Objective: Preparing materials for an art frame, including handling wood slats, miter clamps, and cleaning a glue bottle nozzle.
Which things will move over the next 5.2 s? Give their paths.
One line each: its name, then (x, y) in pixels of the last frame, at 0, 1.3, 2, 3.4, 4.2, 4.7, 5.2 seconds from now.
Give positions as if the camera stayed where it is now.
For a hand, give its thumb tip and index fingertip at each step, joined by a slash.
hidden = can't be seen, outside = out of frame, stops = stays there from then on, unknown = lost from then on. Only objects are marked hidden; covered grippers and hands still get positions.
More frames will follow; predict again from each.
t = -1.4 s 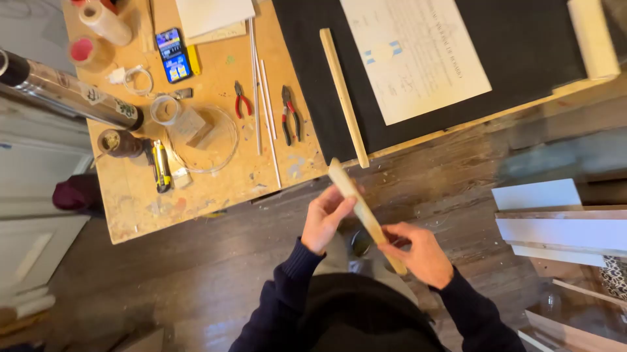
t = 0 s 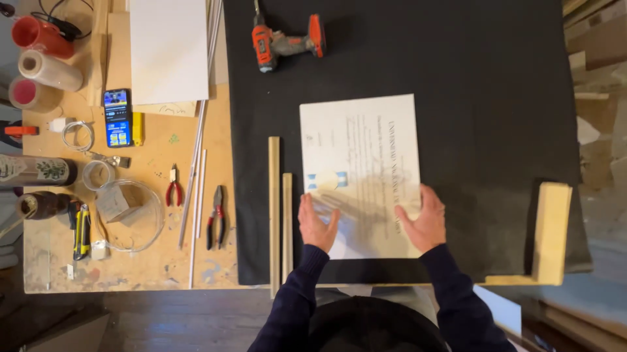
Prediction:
printed certificate: (361, 176) outside outside hidden hidden hidden hidden
bundle of short pale wood pieces: (552, 233) (552, 233) (534, 145) (125, 266) hidden hidden hidden
left hand: (336, 210)/(307, 192) (306, 41)/(290, 17) (328, 156)/(324, 141) outside unknown
right hand: (396, 207)/(415, 185) (469, 14)/outside (516, 172)/(551, 159) (153, 265)/(140, 250) (124, 304)/(115, 305) outside/(37, 348) outside

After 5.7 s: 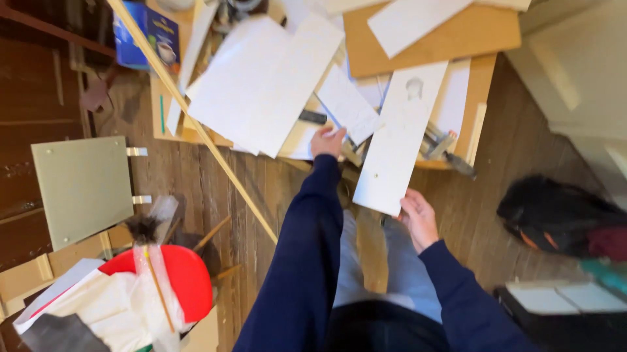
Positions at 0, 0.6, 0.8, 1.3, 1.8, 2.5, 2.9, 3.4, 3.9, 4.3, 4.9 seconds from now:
long white card with portrait sketch: (400, 137) (441, 128) (456, 125) (471, 123) (463, 117) (475, 132) (472, 142) (451, 145) (444, 130) stops
grey miter clamp with orange buttons: (421, 142) (421, 142) (421, 142) (402, 111) (396, 109) (419, 123) (400, 143) stops
narrow paper with sketches and notes: (348, 104) (371, 95) (360, 97) stops
bunch of white mat board sheets: (266, 83) (266, 83) (266, 83) (266, 83) (266, 83) (266, 83) (317, 55) (293, 56) (353, 76) (357, 72) (317, 71)
cream mat board sheet: hidden hidden hidden hidden hidden hidden hidden (262, 63) (262, 63) (326, 61) hidden
left hand: (344, 131)/(329, 130) (343, 134)/(336, 130) (339, 140)/(326, 141) (360, 155)/(351, 145) (367, 144)/(352, 152) (393, 154)/(383, 163) (307, 130)/(293, 136) (309, 120)/(309, 120) (348, 140)/(341, 136) (308, 116)/(306, 114) (346, 152)/(345, 146)
right hand: (403, 200)/(399, 192) (434, 199)/(428, 190) (455, 199)/(444, 190) (497, 205)/(479, 193) (499, 195)/(478, 184) (481, 204)/(471, 194) (474, 203)/(465, 199) (456, 179)/(461, 173) (400, 140)/(404, 135) (394, 150)/(393, 154) (368, 147)/(364, 156)

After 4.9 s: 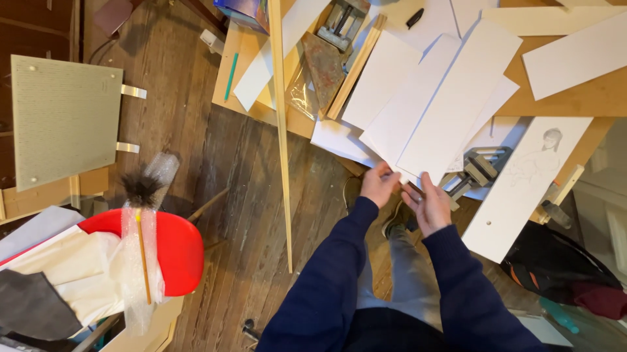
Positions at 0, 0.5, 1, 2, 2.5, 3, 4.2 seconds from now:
long white card with portrait sketch: (526, 186) (526, 186) (526, 186) (526, 186) (526, 186) (526, 186) (579, 267)
grey miter clamp with orange buttons: (480, 166) (480, 166) (480, 166) (480, 166) (480, 166) (535, 240) (486, 258)
narrow paper with sketches and notes: (491, 150) (491, 150) (491, 150) (486, 102) (467, 95) stops
bunch of white mat board sheets: (443, 106) (474, 113) (531, 123) outside outside outside outside
left hand: (395, 171)/(394, 163) (371, 138)/(371, 133) (421, 161)/(419, 159) (434, 137)/(433, 120) (451, 208)/(439, 190) (445, 261)/(439, 238) (440, 263)/(416, 247)
right hand: (428, 175)/(418, 182) (451, 192)/(449, 195) (527, 215)/(521, 208) outside outside (613, 214)/(614, 195) (560, 291)/(569, 271)

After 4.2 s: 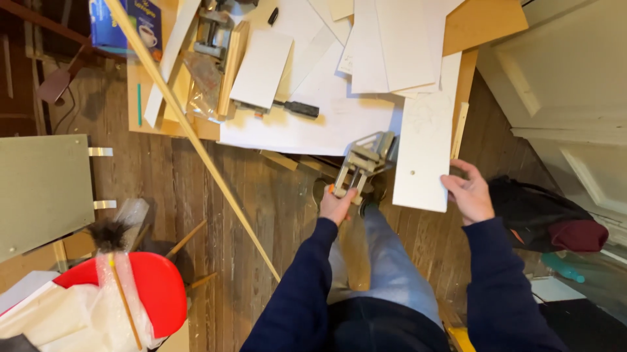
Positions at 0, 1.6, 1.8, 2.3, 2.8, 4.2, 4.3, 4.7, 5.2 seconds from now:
long white card with portrait sketch: (427, 137) outside outside outside hidden hidden hidden hidden hidden
grey miter clamp with orange buttons: (370, 159) (169, 217) (70, 209) outside outside hidden hidden hidden hidden
left hand: (354, 189)/(338, 186) (204, 233)/(201, 224) (159, 233)/(154, 221) outside (69, 60)/(69, 42) outside outside outside unknown
right hand: (443, 177)/(451, 161) (233, 204)/(235, 180) (136, 193)/(142, 162) outside outside unknown

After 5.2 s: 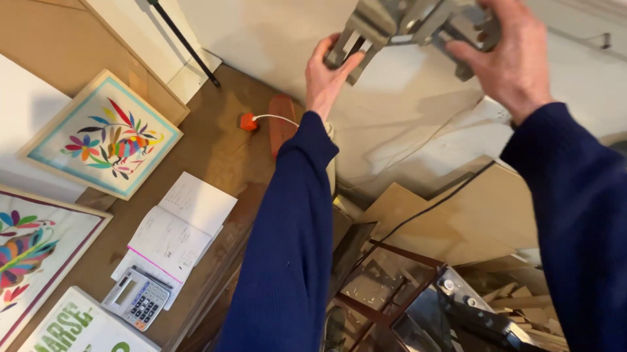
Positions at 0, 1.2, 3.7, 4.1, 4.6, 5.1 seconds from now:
grey miter clamp with orange buttons: (411, 22) (306, 8) outside stops
grey miter clamp with teal button: hidden hidden outside outside (498, 82) (456, 53)
left hand: (361, 54)/(342, 35) (281, 26)/(264, 8) (264, 171)/(272, 156) (441, 164)/(443, 95) (413, 101)/(404, 30) (399, 80)/(385, 15)

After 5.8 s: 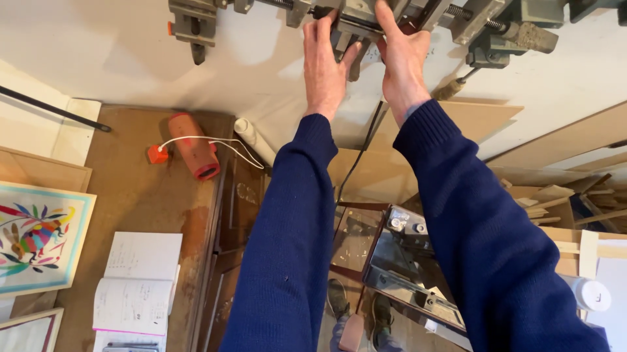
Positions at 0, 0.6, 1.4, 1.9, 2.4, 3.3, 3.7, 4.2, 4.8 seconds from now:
grey miter clamp with teal button: (387, 20) (270, 6) hidden hidden hidden hidden hidden hidden hidden
left hand: (355, 43)/(332, 8) (248, 45)/(207, 14) (298, 197)/(317, 193) outside outside outside outside outside outside
right hand: (380, 4)/(393, 20) (269, 23)/(282, 16) outside outside outside outside outside outside outside

